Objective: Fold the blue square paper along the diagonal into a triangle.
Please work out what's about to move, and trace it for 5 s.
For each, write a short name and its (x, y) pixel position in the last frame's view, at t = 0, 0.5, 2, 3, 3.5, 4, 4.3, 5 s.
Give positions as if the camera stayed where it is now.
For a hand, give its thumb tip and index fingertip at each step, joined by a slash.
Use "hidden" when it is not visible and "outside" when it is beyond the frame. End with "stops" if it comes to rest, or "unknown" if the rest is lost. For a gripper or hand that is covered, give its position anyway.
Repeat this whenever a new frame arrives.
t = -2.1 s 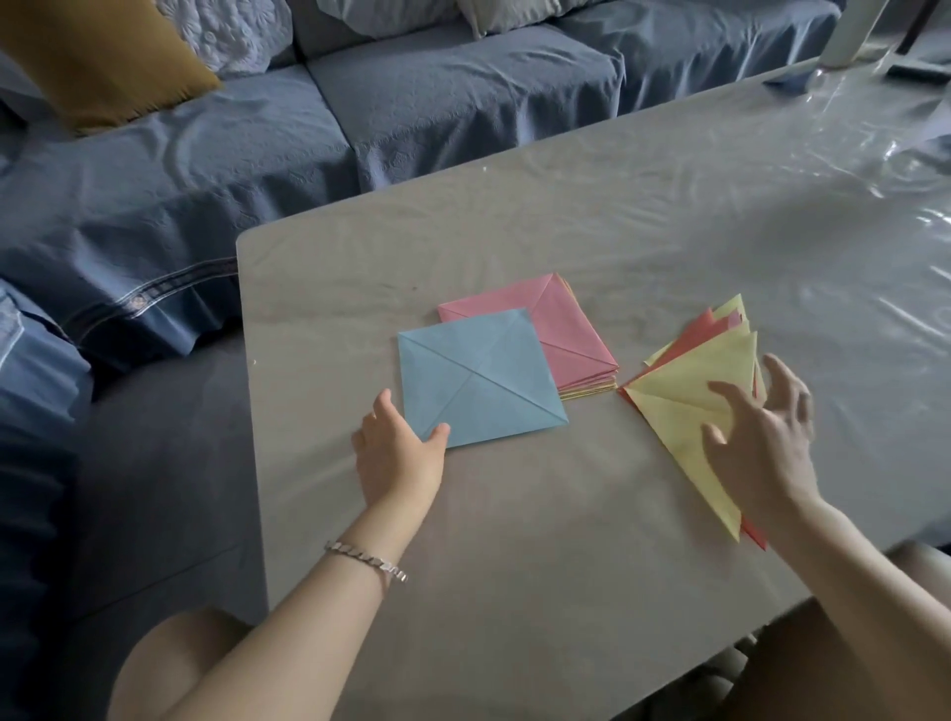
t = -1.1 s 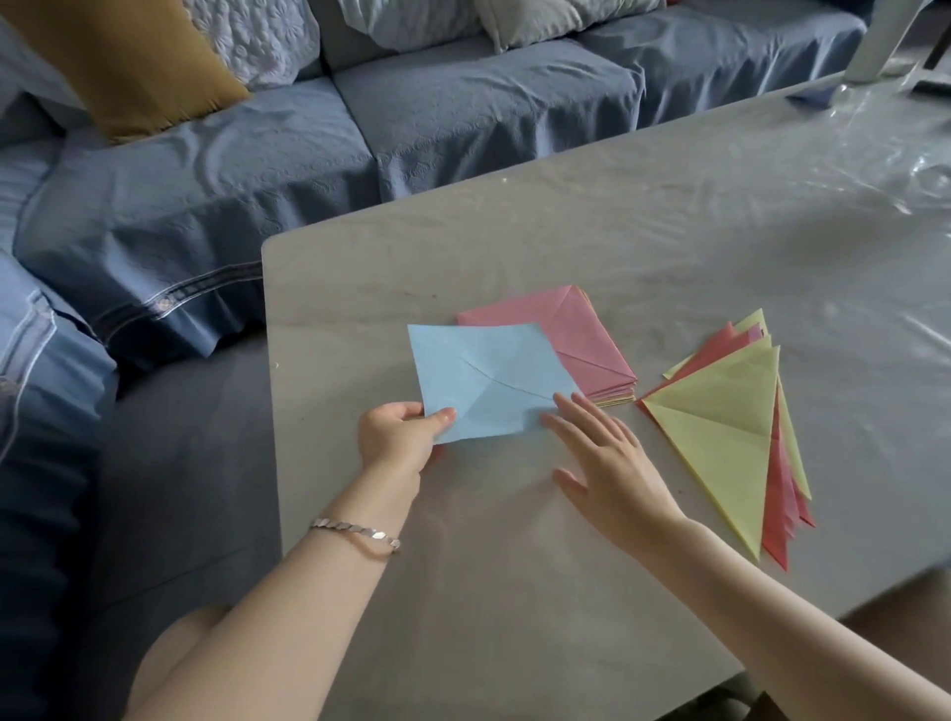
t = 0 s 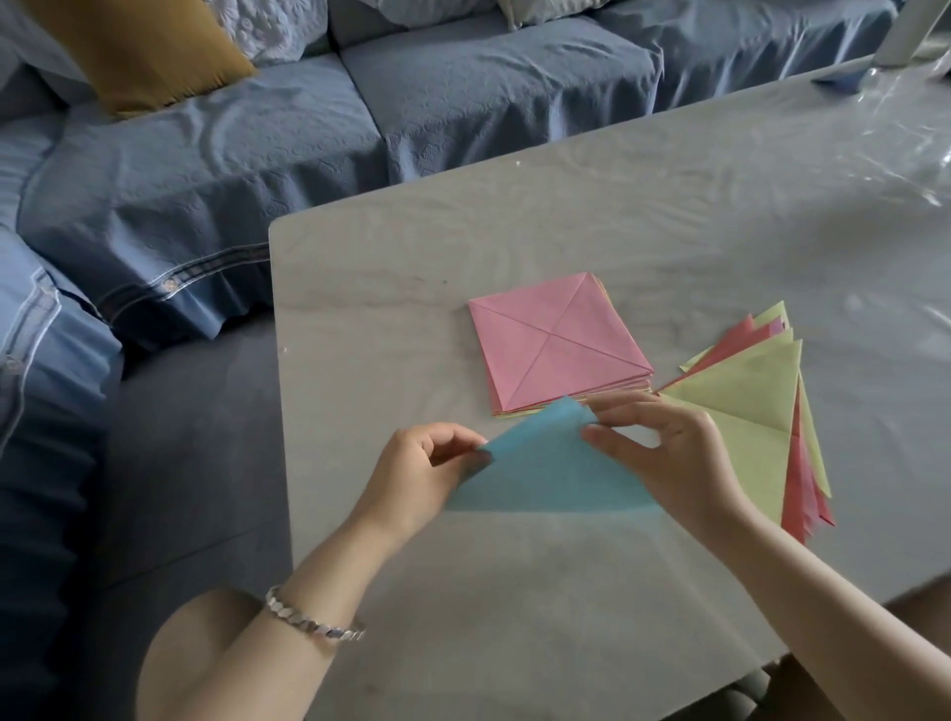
blue paper sheet: (553, 468) (563, 495) (550, 532) (534, 480) (534, 485) (535, 483) stops
left hand: (493, 448)/(498, 454) (542, 445)/(555, 415) (547, 451)/(566, 443) (465, 465)/(476, 469) (471, 462)/(477, 470) (468, 465)/(475, 470) stops
right hand: (573, 430)/(583, 432) (560, 440)/(572, 434) (546, 457)/(540, 459) (573, 460)/(579, 465) (560, 385)/(558, 351) (544, 471)/(557, 374) (562, 540)/(562, 410) (558, 549)/(563, 429)

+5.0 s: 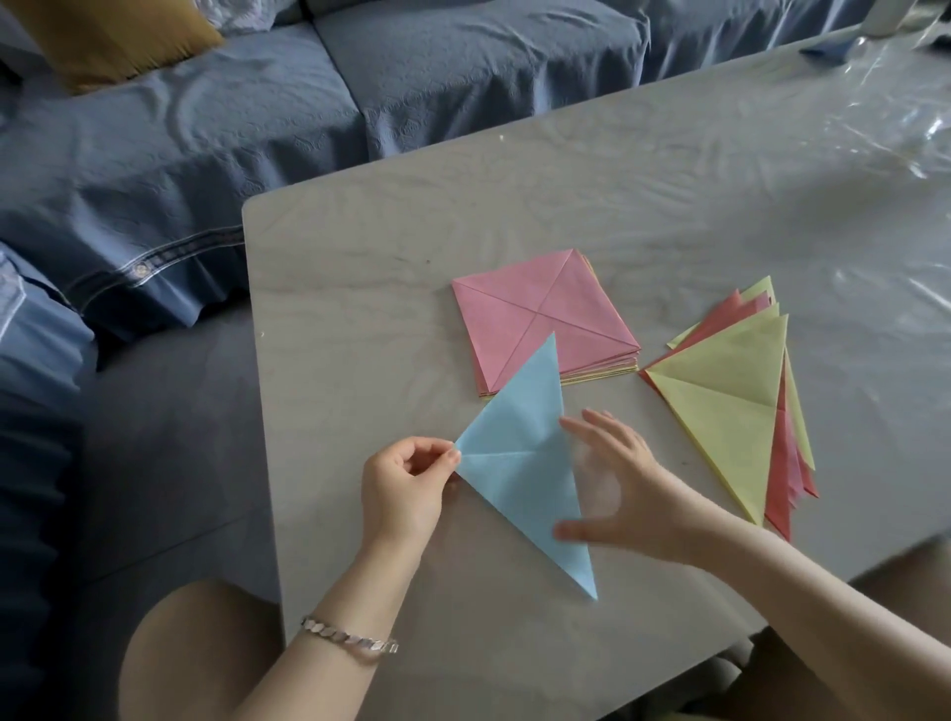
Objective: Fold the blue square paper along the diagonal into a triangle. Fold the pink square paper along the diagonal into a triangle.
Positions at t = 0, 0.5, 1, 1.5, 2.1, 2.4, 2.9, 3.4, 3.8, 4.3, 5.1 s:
blue paper sheet: (529, 461) (734, 382) (737, 395) stops
pink paper sheet: (539, 314) (539, 314) (539, 314) (543, 315) (495, 332) (460, 353) (484, 457) (503, 420) (544, 458) (552, 486) (559, 491)
left hand: (453, 452)/(458, 452) (475, 381)/(459, 357) (492, 376)/(481, 346) (502, 353)/(477, 333) (435, 364)/(441, 369) (393, 394)/(395, 400) (436, 416)/(410, 393) (466, 393)/(487, 380) (538, 429)/(537, 386) (523, 428)/(532, 390) (528, 429)/(542, 399)
right hand: (546, 529)/(550, 408) (740, 411)/(729, 377) (579, 383)/(549, 339) (572, 394)/(547, 356) (567, 433)/(551, 385) (538, 446)/(526, 394) (543, 504)/(537, 511) (555, 428)/(534, 424) (547, 432)/(550, 432) (552, 428)/(551, 405) (560, 437)/(561, 421)

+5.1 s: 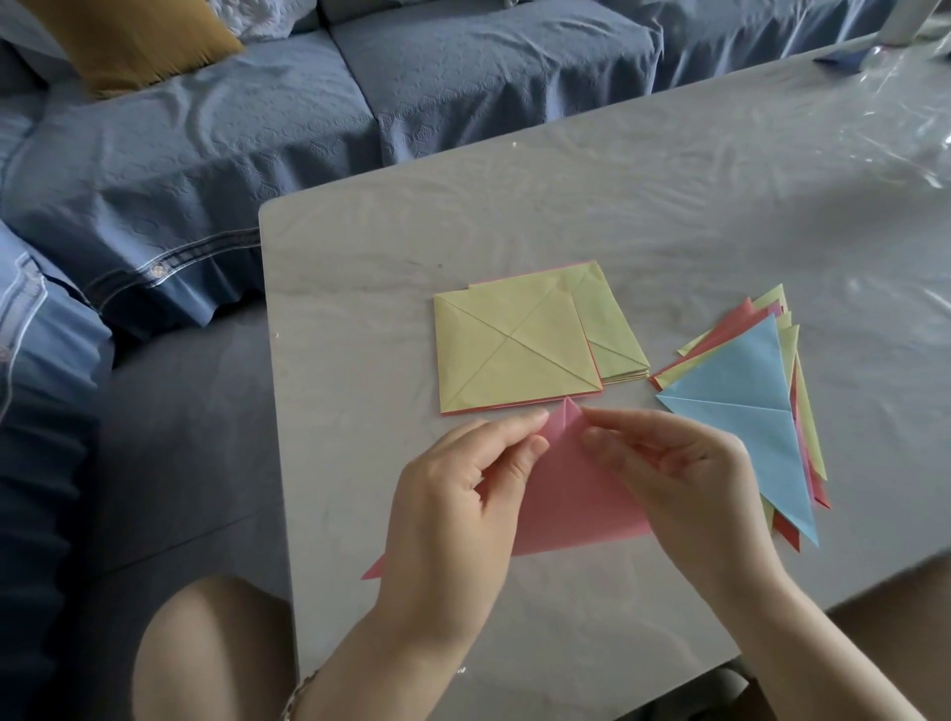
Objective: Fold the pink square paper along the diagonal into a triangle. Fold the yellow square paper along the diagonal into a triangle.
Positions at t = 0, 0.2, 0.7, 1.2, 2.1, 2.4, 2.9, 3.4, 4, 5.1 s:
pink paper sheet: (569, 495) (570, 496) (557, 495) (578, 508) (525, 451) (525, 450) (527, 452) (529, 454) (634, 423) (769, 415)
left hand: (540, 433)/(554, 404) (543, 431)/(558, 402) (535, 433)/(548, 405) (536, 458)/(549, 470) (458, 442)/(468, 457) (458, 443)/(465, 455) (458, 442)/(466, 459) (456, 442)/(467, 459) (506, 408)/(501, 398) (469, 360)/(434, 345)
right hand: (571, 441)/(573, 425) (570, 436)/(570, 424) (559, 436)/(556, 419) (538, 446)/(527, 436) (551, 437)/(561, 437) (549, 359)/(540, 333) (545, 462)/(548, 347) (568, 568)/(572, 408) (639, 419)/(643, 373) (560, 410)/(546, 386)

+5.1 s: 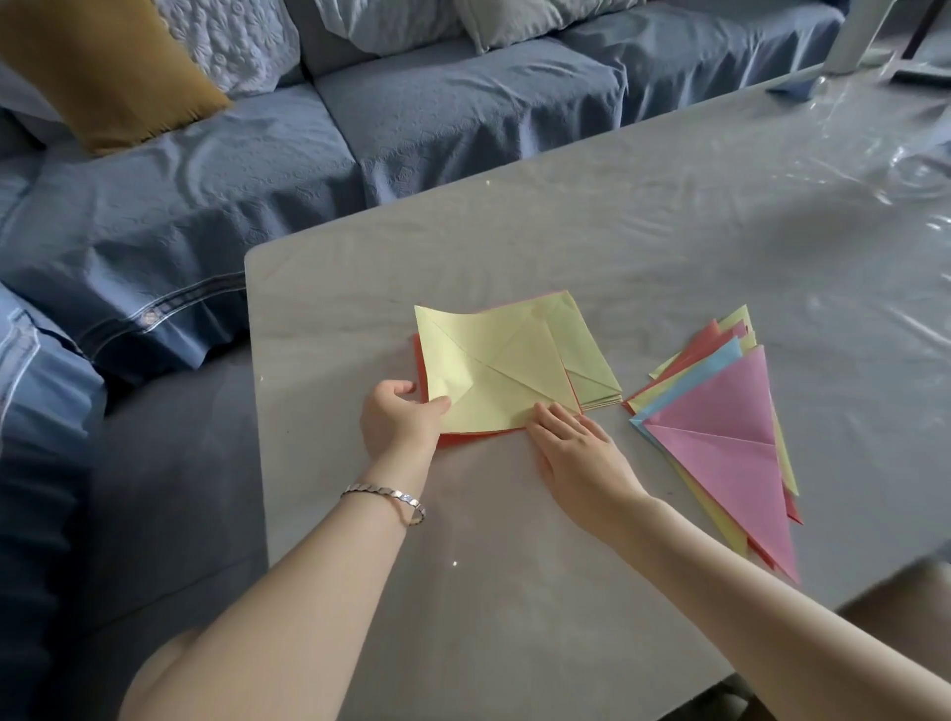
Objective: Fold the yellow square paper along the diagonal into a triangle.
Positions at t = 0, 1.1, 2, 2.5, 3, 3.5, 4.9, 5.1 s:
yellow paper sheet: (490, 367) (482, 490) (511, 477) (516, 494) (518, 500) (522, 509) (486, 483) (490, 464)
left hand: (446, 394)/(412, 381) (437, 422)/(420, 412) (504, 436)/(496, 411) (496, 443)/(505, 410) (499, 445)/(510, 411) (504, 447)/(518, 423) (442, 477)/(450, 488) (440, 476)/(446, 485)
right hand: (536, 439)/(523, 416) (536, 553)/(531, 554) (534, 446)/(536, 443) (534, 445)/(538, 421) (538, 445)/(537, 430) (540, 446)/(536, 436) (472, 478)/(450, 466) (478, 528)/(465, 510)

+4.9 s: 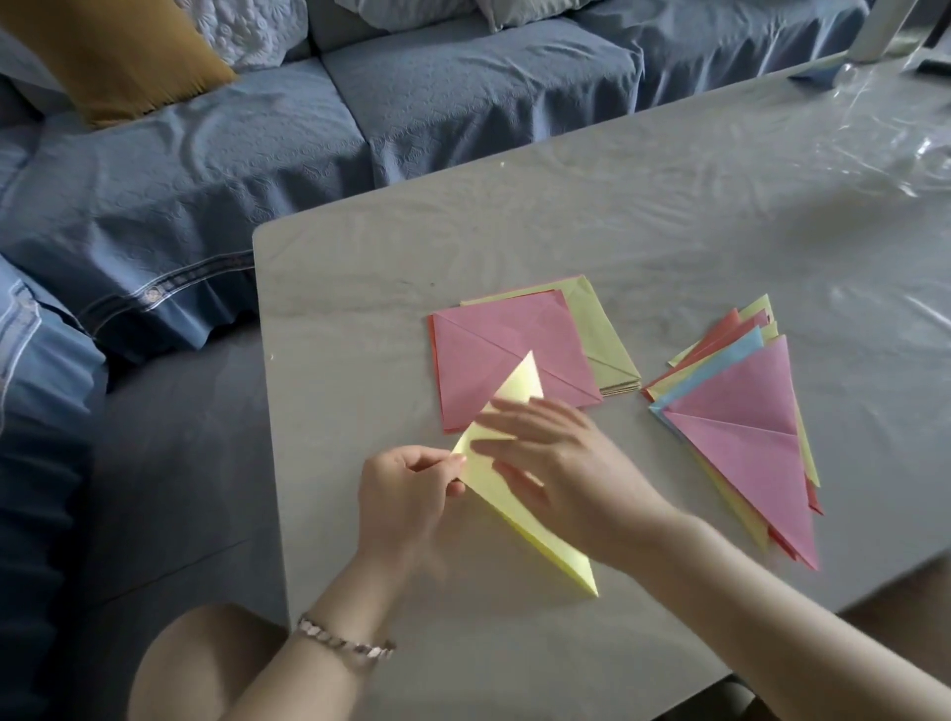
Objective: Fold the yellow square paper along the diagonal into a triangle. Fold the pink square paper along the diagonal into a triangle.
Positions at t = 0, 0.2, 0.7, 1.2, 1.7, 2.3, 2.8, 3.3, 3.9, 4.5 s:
yellow paper sheet: (513, 464) (512, 446) (508, 458) (510, 462) (512, 462) (513, 460) (585, 435) (742, 417) stops
left hand: (460, 459)/(470, 469) (457, 458)/(463, 467) (450, 459)/(459, 472) (453, 460)/(455, 476) (453, 458)/(460, 470) (450, 458)/(457, 469) (499, 433)/(499, 444) (463, 400)/(438, 377) (475, 373)/(445, 371) (471, 387)/(430, 367)
right hand: (494, 460)/(471, 447) (496, 511)/(480, 493) (537, 454)/(547, 454) (514, 370)/(512, 346) (527, 464)/(526, 359) (573, 584)/(549, 435) (584, 457)/(582, 446) (657, 453)/(641, 405) (572, 440)/(562, 431) (569, 435)/(551, 417)

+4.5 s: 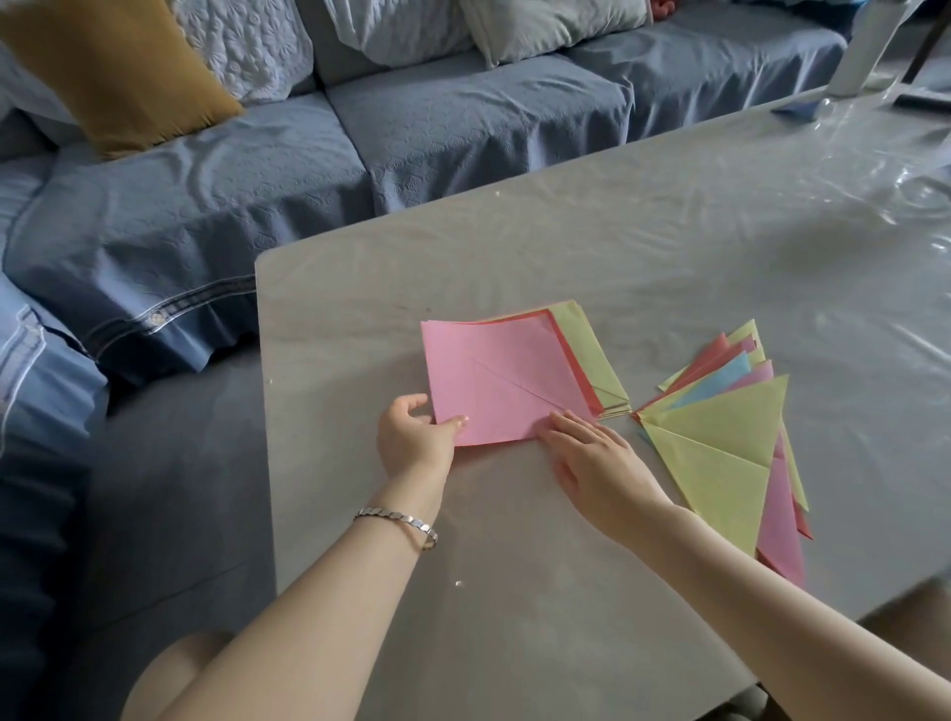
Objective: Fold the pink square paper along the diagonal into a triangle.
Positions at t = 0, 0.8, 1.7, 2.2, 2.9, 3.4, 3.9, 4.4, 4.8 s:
pink paper sheet: (498, 379) (497, 461) (527, 492) (543, 517) (537, 528) (535, 539) (563, 546) (500, 497) (502, 501)
left hand: (465, 412)/(425, 392) (423, 478)/(413, 449) (478, 467)/(489, 471) (510, 472)/(506, 435) (504, 477)/(500, 430) (500, 487)/(505, 452) (508, 477)/(517, 476) (430, 488)/(444, 490) (428, 488)/(441, 490)
right hand: (561, 459)/(543, 441) (551, 491)/(529, 479) (552, 464)/(550, 458) (553, 474)/(555, 476) (556, 474)/(548, 462) (554, 482)/(548, 474) (518, 464)/(511, 463) (507, 517)/(507, 516) (533, 494)/(533, 473)

